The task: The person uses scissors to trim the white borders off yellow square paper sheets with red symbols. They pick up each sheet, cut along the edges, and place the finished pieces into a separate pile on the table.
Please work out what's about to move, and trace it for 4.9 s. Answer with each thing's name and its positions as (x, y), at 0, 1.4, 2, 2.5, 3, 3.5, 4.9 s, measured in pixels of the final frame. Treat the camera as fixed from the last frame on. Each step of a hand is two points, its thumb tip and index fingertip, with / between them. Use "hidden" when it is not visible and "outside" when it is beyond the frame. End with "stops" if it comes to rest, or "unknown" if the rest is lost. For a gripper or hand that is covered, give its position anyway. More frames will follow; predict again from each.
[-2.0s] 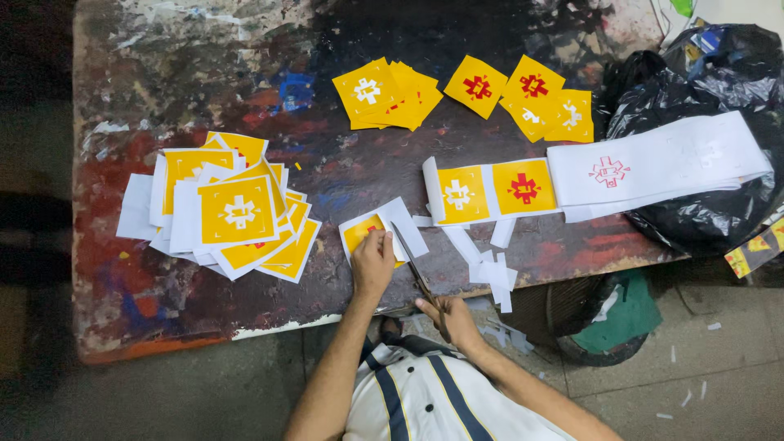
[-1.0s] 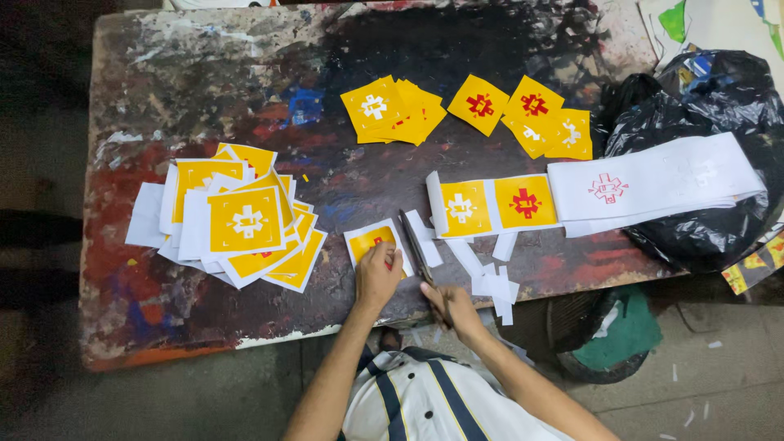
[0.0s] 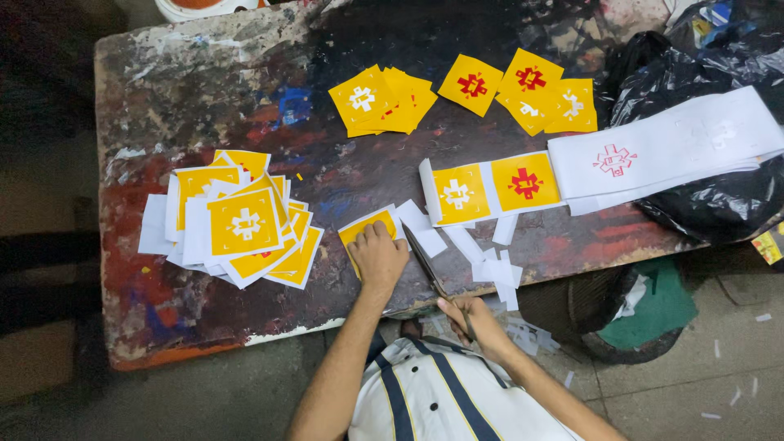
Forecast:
large metal scissors: (437, 284) (432, 290) (443, 301) (431, 300) (421, 287) (417, 283) (404, 264)
left hand: (397, 239)/(380, 231) (392, 239)/(382, 235) (382, 244)/(380, 233) (385, 237)/(376, 228) (385, 238)/(370, 223) stops
right hand: (441, 302)/(457, 324) (434, 307)/(453, 331) (447, 326)/(465, 346) (432, 320)/(453, 342) (416, 299)/(438, 325) (417, 299)/(437, 324) (399, 274)/(421, 299)

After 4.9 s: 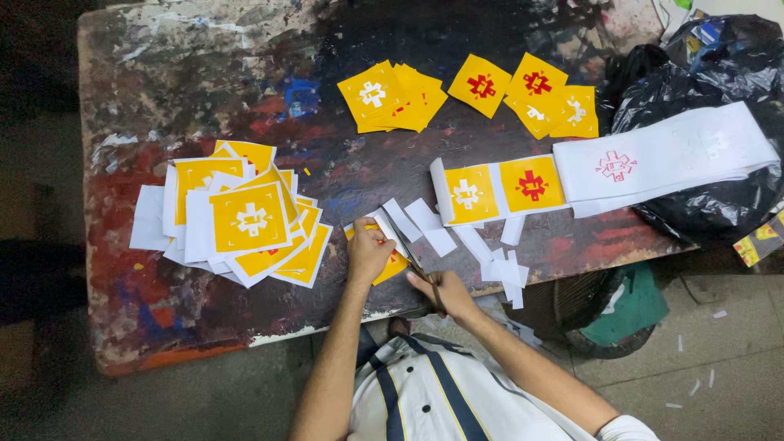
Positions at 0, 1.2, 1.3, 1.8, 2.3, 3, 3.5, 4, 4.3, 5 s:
large metal scissors: (415, 266) (449, 283) (446, 284) (447, 285) (447, 289) (447, 288) (432, 297) (422, 287) (420, 283) (416, 275)
left hand: (392, 242)/(373, 222) (420, 247)/(401, 228) (417, 250)/(401, 227) (416, 244)/(396, 224) (406, 231)/(391, 226) (388, 233)/(382, 235) (386, 234)/(380, 222) stops
right hand: (411, 276)/(432, 301) (454, 300)/(467, 324) (452, 298)/(463, 322) (449, 297)/(460, 323) (446, 300)/(461, 324) (448, 301)/(464, 324) (431, 317)/(450, 337) (418, 296)/(437, 322) (420, 297)/(437, 321) (413, 291)/(436, 313)

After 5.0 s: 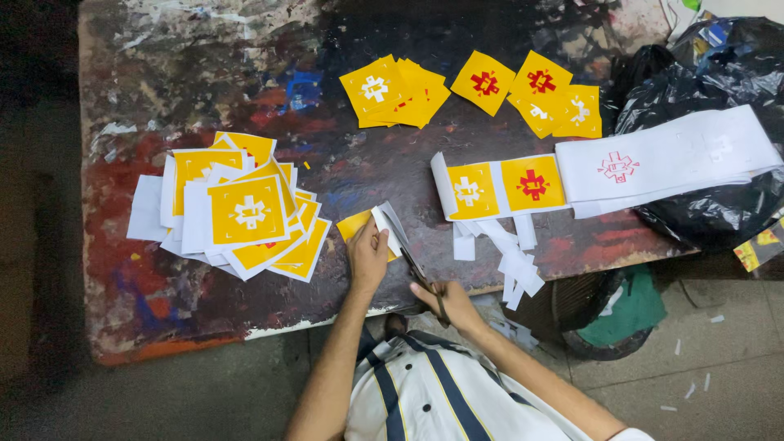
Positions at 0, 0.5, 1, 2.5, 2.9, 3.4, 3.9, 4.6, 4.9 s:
large metal scissors: (416, 271) (411, 261) (467, 267) (457, 286) (445, 297) (429, 286) (425, 285) (419, 266) (445, 280)
yellow square sheet with red symbol: (369, 238) (369, 237) (405, 236) (380, 232) (380, 234) (379, 234) (379, 235) (378, 235) (364, 219)
left hand: (386, 231)/(377, 214) (386, 231)/(378, 214) (412, 262)/(406, 252) (396, 236)/(389, 239) (395, 234)/(388, 240) (396, 235)/(389, 239) (394, 235)/(388, 239) (394, 235)/(389, 240) (383, 227)/(378, 223)
right hand: (413, 286)/(435, 309) (410, 272)/(425, 296) (466, 280)/(475, 304) (460, 304)/(475, 327) (444, 317)/(462, 340) (425, 297)/(442, 323) (422, 296)/(440, 323) (416, 280)/(434, 305) (452, 303)/(466, 328)

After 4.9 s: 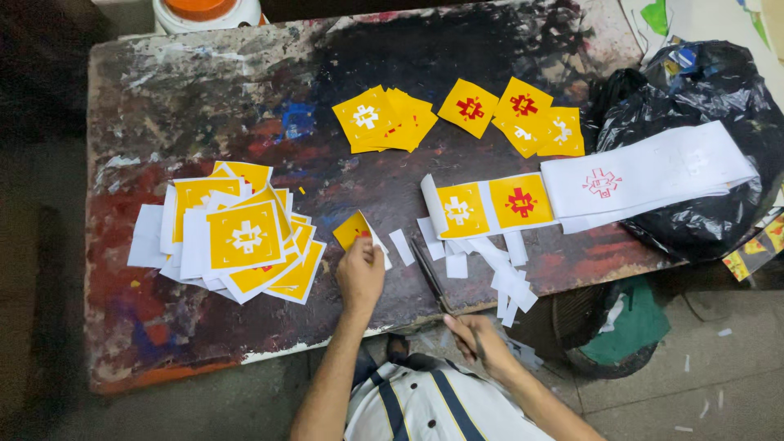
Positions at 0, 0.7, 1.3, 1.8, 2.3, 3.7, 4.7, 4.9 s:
large metal scissors: (441, 296) (471, 310) (435, 287) (465, 305) (466, 308) (457, 327) (447, 317) (447, 317)
yellow square sheet with red symbol: (360, 239) (375, 126) stops
yellow square sheet with white symbol: (245, 236) (245, 236) (239, 240) (385, 247) (378, 270) (377, 255) stops
left hand: (378, 246)/(374, 242) (361, 192)/(352, 176) (262, 256)/(258, 244) (384, 284)/(386, 272) (377, 304)/(364, 286) (399, 282)/(400, 272) stops
right hand: (449, 319)/(464, 343) (478, 335)/(493, 358) (437, 301)/(445, 325) (471, 325)/(482, 348) (469, 325)/(482, 347) (467, 349)/(482, 373) (449, 334)/(466, 358) (449, 335)/(466, 357)

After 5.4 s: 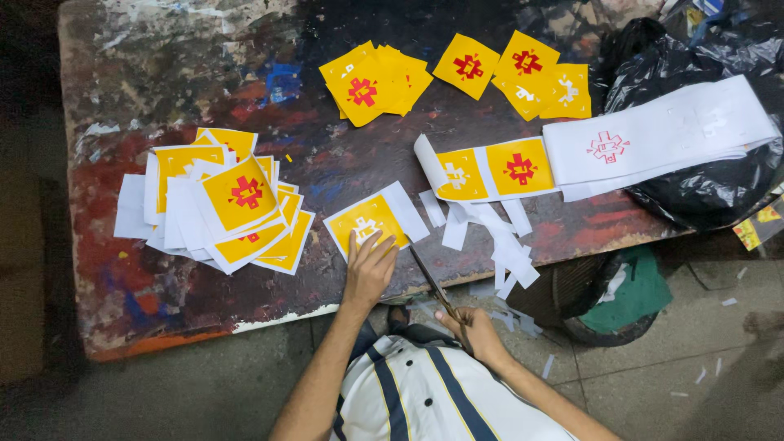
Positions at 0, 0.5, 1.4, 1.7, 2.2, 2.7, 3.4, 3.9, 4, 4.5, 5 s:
large metal scissors: (440, 294) (440, 294) (458, 291) (452, 290) (446, 292) (441, 298) (443, 287) (442, 289) (442, 289) (448, 303) (423, 298)
left hand: (394, 258)/(396, 248) (394, 258)/(396, 248) (407, 251)/(394, 238) (408, 239)/(393, 229) (398, 243)/(392, 245) (401, 243)/(384, 239) (395, 237)/(386, 232) (393, 236)/(386, 239) (388, 240)/(381, 241) (380, 243)/(376, 243) (378, 242)/(375, 245)
right hand: (439, 314)/(457, 336) (439, 314)/(459, 338) (464, 311)/(477, 339) (460, 308)/(471, 335) (452, 311)/(466, 334) (449, 318)/(465, 340) (447, 302)/(459, 326) (445, 305)/(459, 327) (445, 305)/(461, 327) (456, 327)/(473, 349) (424, 316)/(442, 339)

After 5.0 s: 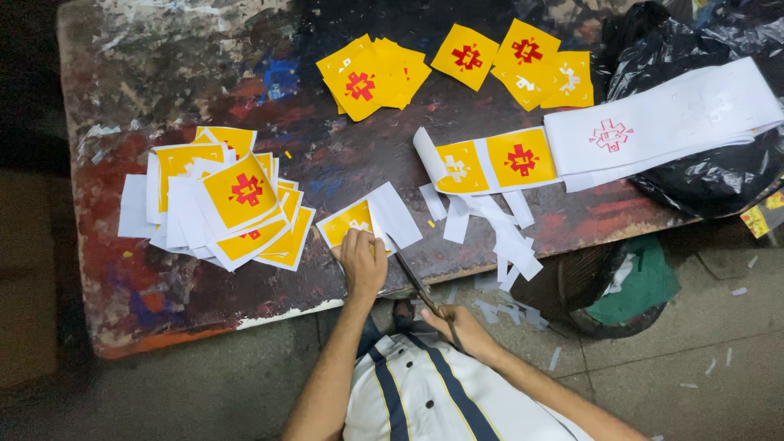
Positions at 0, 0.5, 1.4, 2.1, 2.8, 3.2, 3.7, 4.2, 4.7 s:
large metal scissors: (424, 294) (417, 288) (403, 267) (400, 259) (434, 253) (451, 248) (434, 232) (427, 226) (426, 227)
left hand: (378, 238)/(375, 242) (378, 239)/(375, 242) (375, 241)/(372, 244) (376, 242)/(372, 245) (379, 243)/(372, 239) (370, 269)/(377, 262) (360, 327)/(359, 322) (333, 383)/(338, 378) (341, 386)/(356, 367)
right hand: (424, 312)/(443, 335) (416, 301)/(434, 326) (403, 281)/(419, 304) (398, 269)/(418, 295) (435, 270)/(448, 292) (448, 266)/(463, 285) (433, 257)/(454, 269) (428, 253)/(447, 258) (428, 253)/(446, 253)

